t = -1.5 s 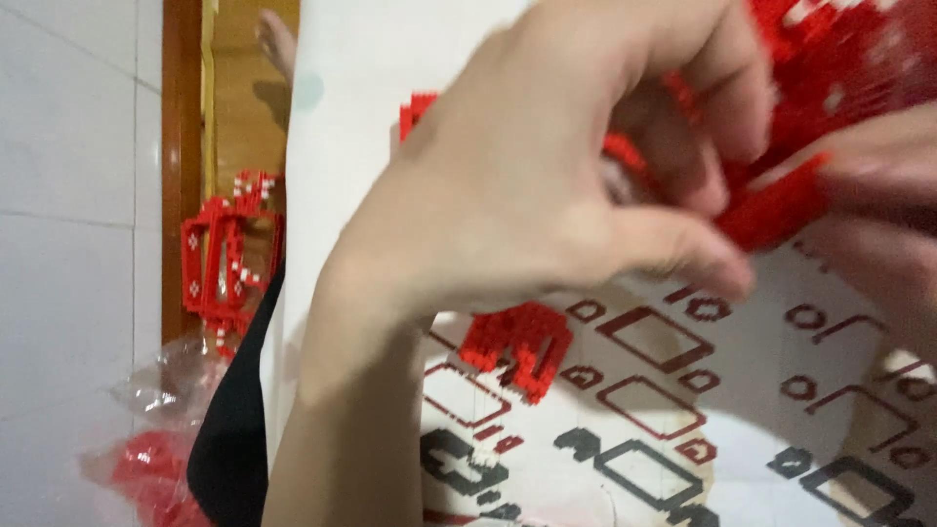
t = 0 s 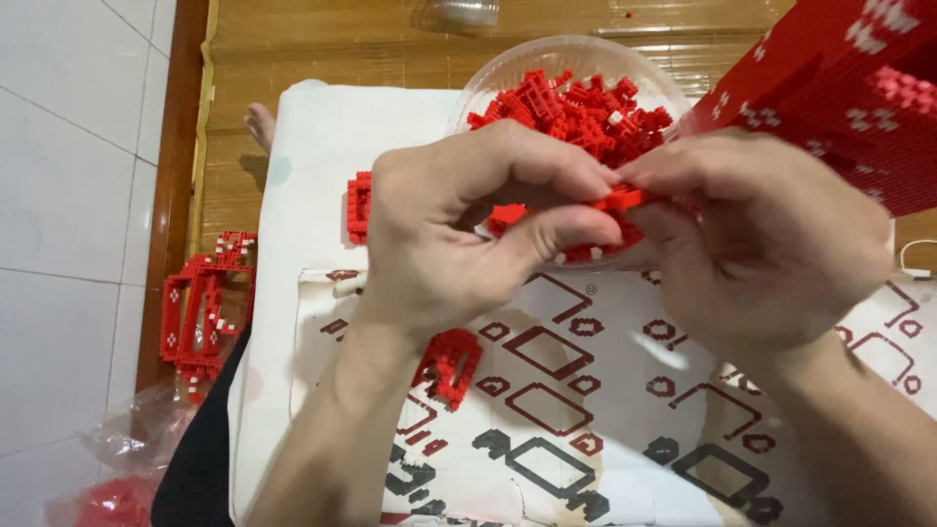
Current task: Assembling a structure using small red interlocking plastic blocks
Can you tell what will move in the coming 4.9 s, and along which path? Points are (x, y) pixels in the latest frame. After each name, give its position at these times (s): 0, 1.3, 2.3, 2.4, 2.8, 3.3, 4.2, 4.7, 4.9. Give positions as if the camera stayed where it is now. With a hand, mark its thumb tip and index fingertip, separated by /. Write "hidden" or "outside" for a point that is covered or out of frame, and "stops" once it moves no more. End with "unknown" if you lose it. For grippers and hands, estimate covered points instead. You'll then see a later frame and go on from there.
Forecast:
thin red block strip: (621, 199) (592, 154) (597, 138) (600, 146) hidden hidden hidden hidden hidden
red interlocking block cluster: hidden hidden hidden hidden hidden (540, 203) (553, 264) (610, 199) (619, 205)
left hand: (614, 230)/(599, 188) (611, 193)/(561, 156) (591, 186)/(571, 92) (589, 149)/(615, 115) (550, 128)/(561, 111) (530, 196)/(525, 195) (486, 235)/(550, 233) (566, 207)/(582, 148) (600, 295)/(608, 154)
right hand: (650, 174)/(642, 178) (610, 133)/(634, 142) (595, 161)/(629, 131) (598, 149)/(629, 129) (570, 197)/(568, 180) (618, 177)/(607, 149) (608, 181)/(603, 153) (648, 221)/(643, 134) (643, 235)/(649, 130)

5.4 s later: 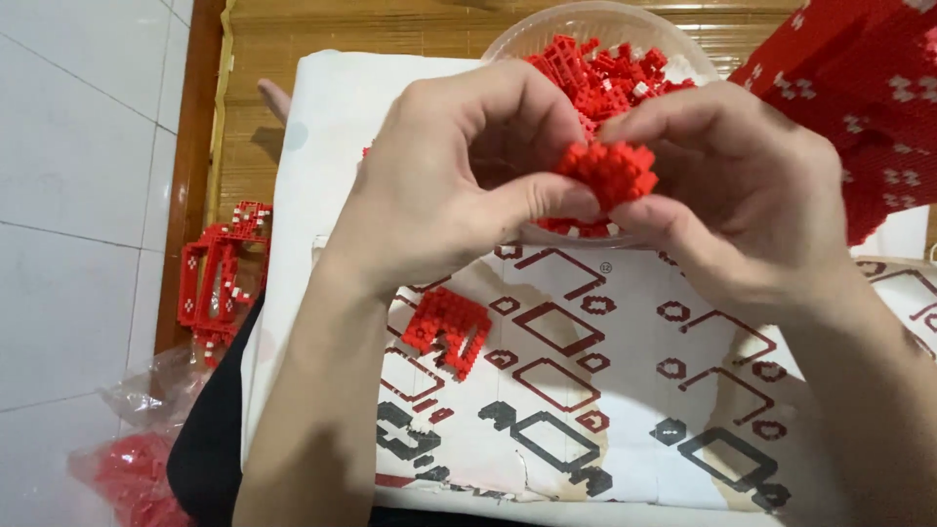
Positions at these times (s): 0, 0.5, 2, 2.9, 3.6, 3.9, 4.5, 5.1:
red interlocking block cluster: (608, 173) (617, 121) (589, 139) (632, 120) (626, 105) (658, 94) (640, 95) (627, 80)
left hand: (600, 208)/(572, 160) (561, 147)/(592, 100) (600, 139)/(598, 68) (589, 164)/(611, 133) (619, 150)/(604, 93) (651, 126)/(620, 96) (608, 130)/(588, 109) (595, 105)/(601, 68)
right hand: (616, 210)/(620, 137) (651, 151)/(630, 93) (630, 127)/(626, 99) (625, 125)/(671, 103) (637, 118)/(657, 54) (659, 108)/(698, 48) (650, 99)/(685, 40) (641, 114)/(693, 63)

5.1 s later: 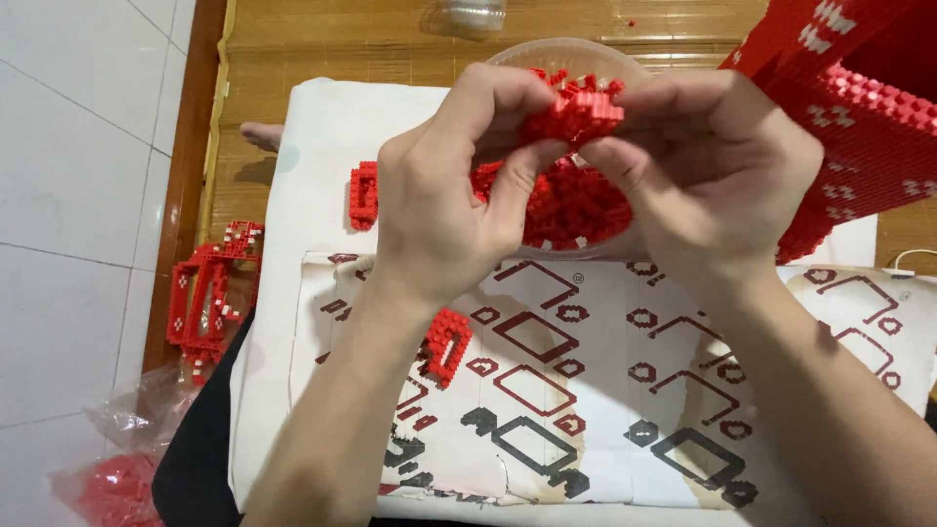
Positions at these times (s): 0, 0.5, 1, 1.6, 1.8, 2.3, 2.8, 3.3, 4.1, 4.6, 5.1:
red interlocking block cluster: (575, 116) (526, 111) (546, 134) (540, 158) (561, 225) (558, 174) (573, 151) (561, 135) (591, 135) (581, 135) (601, 135)
small red block piece: hidden hidden hidden hidden hidden hidden hidden hidden (668, 192) (640, 191) (586, 382)
left hand: (548, 138)/(548, 107) (505, 135)/(529, 95) (549, 154)/(534, 118) (545, 173)/(528, 147) (558, 232)/(563, 214) (549, 186)/(537, 162) (552, 174)/(573, 128) (510, 148)/(553, 104) (590, 161)/(581, 104) (541, 160)/(556, 128) (572, 152)/(592, 117)
right hand: (591, 144)/(632, 100) (593, 151)/(582, 155) (584, 145)/(578, 109) (590, 141)/(582, 137) (605, 109)/(605, 105) (631, 176)/(594, 116) (585, 155)/(614, 140) (574, 156)/(594, 87) (609, 146)/(628, 152) (609, 128)/(619, 168) (596, 161)/(607, 108)

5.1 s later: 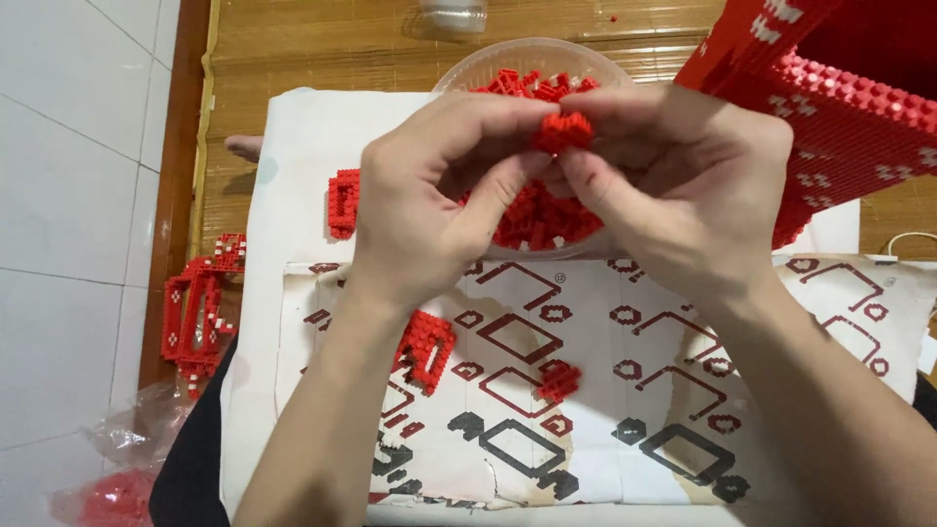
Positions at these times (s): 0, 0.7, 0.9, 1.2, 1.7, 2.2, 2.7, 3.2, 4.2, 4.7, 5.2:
small red block piece: (556, 382) (556, 382) (560, 372) (594, 363) (549, 140) (528, 157) (533, 130) (555, 150) (528, 131) (542, 122) (550, 105)
left hand: (534, 150)/(550, 114) (523, 171)/(537, 162) (571, 404)/(563, 387) (574, 382)/(596, 360) (538, 164)/(529, 132) (534, 164)/(522, 166) (525, 139)/(526, 115) (550, 157)/(546, 143) (506, 144)/(511, 132) (529, 150)/(535, 121) (542, 132)/(540, 101)
right hand: (560, 158)/(567, 104) (568, 124)/(567, 102) (625, 167)/(557, 111) (568, 151)/(568, 136) (566, 165)/(577, 112) (548, 144)/(550, 142) (556, 142)/(548, 114) (571, 160)/(564, 129) (538, 140)/(544, 124) (548, 131)/(558, 115) (563, 116)/(578, 100)

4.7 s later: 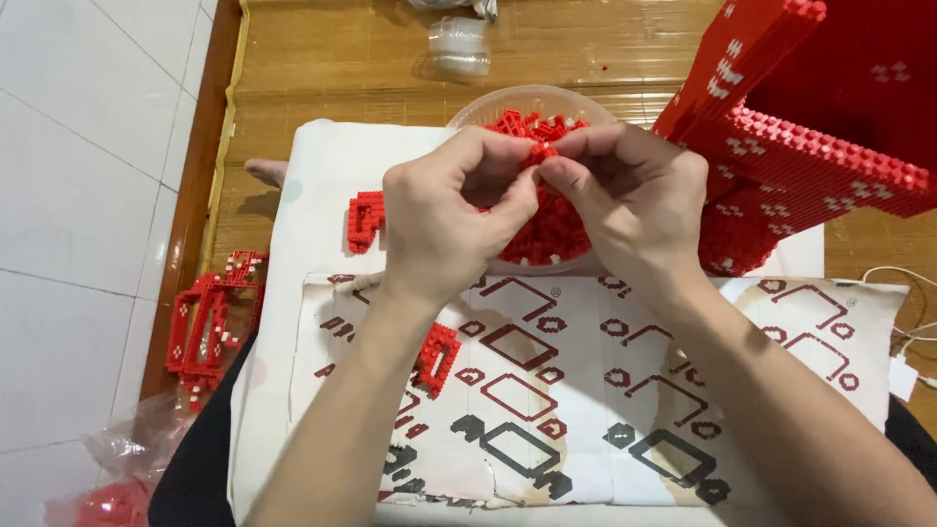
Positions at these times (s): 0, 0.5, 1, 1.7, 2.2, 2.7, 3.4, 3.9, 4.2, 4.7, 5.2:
small red block piece: (540, 154) (547, 140) (533, 149) (527, 174) (534, 163) (529, 169) (520, 178) (513, 187) (511, 181) (532, 176) (537, 185)
left hand: (529, 176)/(534, 153) (540, 162)/(539, 137) (528, 161)/(525, 141) (523, 178)/(524, 171) (496, 169)/(530, 143) (474, 196)/(495, 196) (464, 185)/(498, 184) (450, 194)/(494, 189) (461, 185)/(499, 186) (524, 183)/(519, 175) (523, 193)/(515, 202)
right hand: (545, 162)/(553, 149) (558, 149)/(569, 137) (544, 175)/(551, 134) (552, 174)/(552, 167) (552, 162)/(549, 156) (550, 176)/(575, 189) (546, 186)/(551, 196) (546, 184)/(539, 203) (533, 184)/(530, 179) (548, 194)/(540, 166) (549, 190)/(544, 172)

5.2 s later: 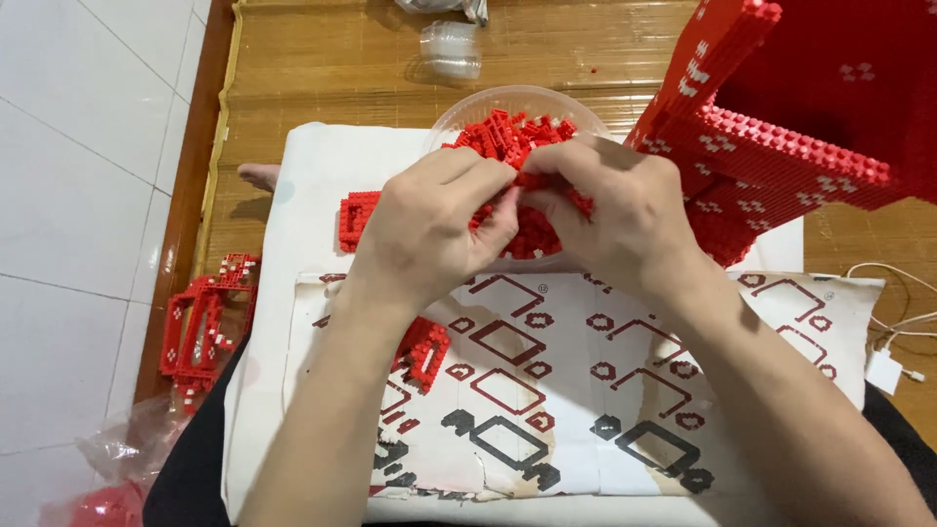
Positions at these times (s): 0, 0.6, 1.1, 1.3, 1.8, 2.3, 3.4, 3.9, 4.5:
small red block piece: (523, 180) (519, 176) (512, 168) (514, 167) (518, 164) (523, 161) (499, 165) (534, 167) (522, 182)
left hand: (509, 188)/(501, 197) (501, 183)/(497, 190) (493, 179)/(488, 179) (486, 185)/(493, 179) (473, 190)/(484, 188) (524, 166)/(530, 138) (478, 174)/(490, 166) (524, 178)/(522, 154) (535, 182)/(519, 177)
right hand: (536, 186)/(530, 168) (539, 177)/(520, 164) (517, 174)/(503, 154) (517, 183)/(506, 162) (521, 186)/(512, 172) (526, 170)/(531, 151) (521, 157)/(519, 156) (542, 178)/(541, 150) (541, 189)/(545, 163)

